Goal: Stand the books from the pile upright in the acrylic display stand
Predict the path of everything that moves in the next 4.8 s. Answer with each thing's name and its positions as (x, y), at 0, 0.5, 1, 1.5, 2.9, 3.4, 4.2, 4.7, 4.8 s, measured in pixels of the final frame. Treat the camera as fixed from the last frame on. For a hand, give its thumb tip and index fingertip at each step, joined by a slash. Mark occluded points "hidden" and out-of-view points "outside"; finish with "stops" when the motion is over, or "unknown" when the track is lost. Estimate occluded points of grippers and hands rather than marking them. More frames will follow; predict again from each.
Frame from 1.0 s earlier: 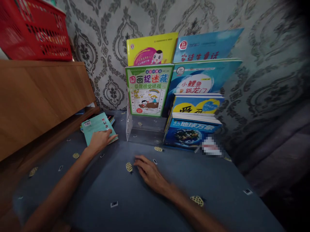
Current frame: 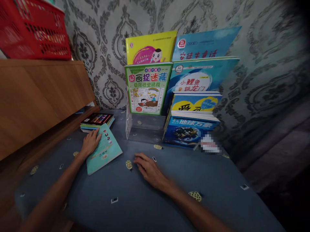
Journey to the West book with teal back cover: (103, 148) (107, 164) (126, 192) (138, 191) (169, 180) (169, 183) (152, 171) (147, 182) (146, 181)
left hand: (100, 135)/(98, 129) (109, 147)/(109, 140) (142, 171)/(149, 162) (125, 176)/(124, 163) (170, 190)/(168, 177) (168, 184)/(169, 178) (137, 153)/(137, 145) (122, 167)/(117, 166) (122, 173)/(119, 169)
right hand: (138, 165)/(132, 165) (138, 164)/(131, 164) (154, 161)/(147, 158) (160, 168)/(153, 166) (174, 170)/(168, 167) (175, 170)/(169, 167) (162, 194)/(159, 186) (168, 173)/(159, 169) (164, 165)/(156, 162)

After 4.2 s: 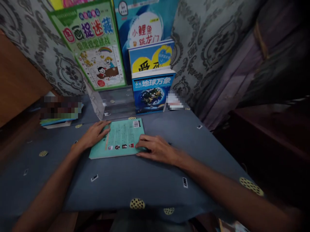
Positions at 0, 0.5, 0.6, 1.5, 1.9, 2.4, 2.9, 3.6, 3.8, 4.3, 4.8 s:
Journey to the West book with teal back cover: (118, 137) (117, 148) (116, 147) (122, 142) (123, 144) (124, 145) (123, 144) (117, 144) (116, 144) (115, 146) (117, 147)
left hand: (110, 129)/(111, 123) (97, 147)/(93, 148) (97, 152)/(96, 150) (131, 167)/(132, 157) (128, 162)/(130, 156) (128, 163)/(130, 158) (130, 169)/(132, 158) (124, 157)/(130, 151) (128, 142)/(133, 134) (124, 130)/(128, 124) (102, 132)/(102, 123)
right hand: (137, 154)/(135, 150) (141, 137)/(134, 136) (138, 131)/(131, 132) (140, 144)/(128, 141) (139, 145)/(131, 145) (138, 147)/(132, 147) (138, 148)/(131, 150) (130, 170)/(127, 149) (130, 170)/(129, 154) (129, 162)/(126, 148) (99, 139)/(99, 128)

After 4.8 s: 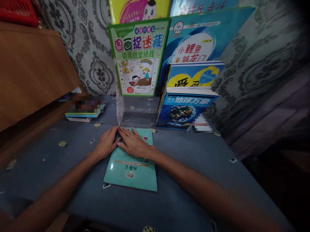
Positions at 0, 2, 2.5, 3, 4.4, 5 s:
left hand: (120, 137)/(121, 128) (120, 138)/(123, 132) (122, 138)/(123, 133) (121, 138)/(123, 132) (113, 159)/(121, 149) (109, 165)/(119, 168)

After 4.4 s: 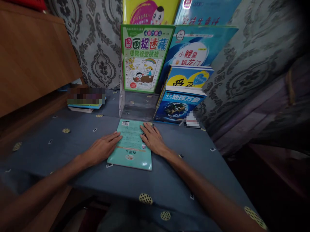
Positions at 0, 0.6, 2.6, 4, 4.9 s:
Journey to the West book with teal back cover: (132, 142) (132, 142) (136, 111) (139, 116) (139, 110)
left hand: (116, 145)/(122, 137) (113, 147)/(121, 151) (117, 97)/(127, 97) (118, 102)/(127, 103) (124, 100)/(122, 109)
right hand: (141, 135)/(140, 126) (144, 146)/(140, 136) (151, 105)/(145, 108) (152, 113)/(147, 112) (152, 106)/(146, 109)

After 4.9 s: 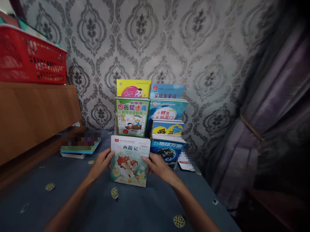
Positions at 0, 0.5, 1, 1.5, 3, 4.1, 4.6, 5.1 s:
Journey to the West book with teal back cover: (130, 160) (130, 124) (132, 110) (132, 115) (129, 117) stops
left hand: (116, 152)/(115, 158) (112, 119)/(109, 126) (115, 107)/(112, 114) (117, 112)/(114, 118) (115, 109)/(111, 98) (119, 113)/(119, 110) stops
right hand: (141, 157)/(137, 157) (144, 126)/(142, 127) (145, 112)/(145, 111) (145, 117)/(145, 117) (146, 113)/(144, 105) (143, 114)/(137, 109) (142, 114)/(136, 111) (141, 115)/(136, 114)

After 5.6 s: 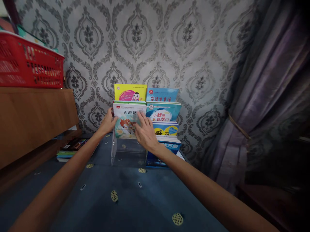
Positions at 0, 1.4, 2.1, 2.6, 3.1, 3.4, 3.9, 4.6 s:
left hand: (117, 117)/(114, 108) (115, 112)/(116, 99) (113, 107)/(115, 106) (115, 107)/(114, 108) (115, 107)/(113, 110) (116, 101)/(115, 106) (117, 101)/(114, 103) (114, 100)/(113, 105)
right hand: (136, 129)/(133, 127) (137, 131)/(133, 127) (143, 112)/(143, 105) (143, 112)/(143, 103) stops

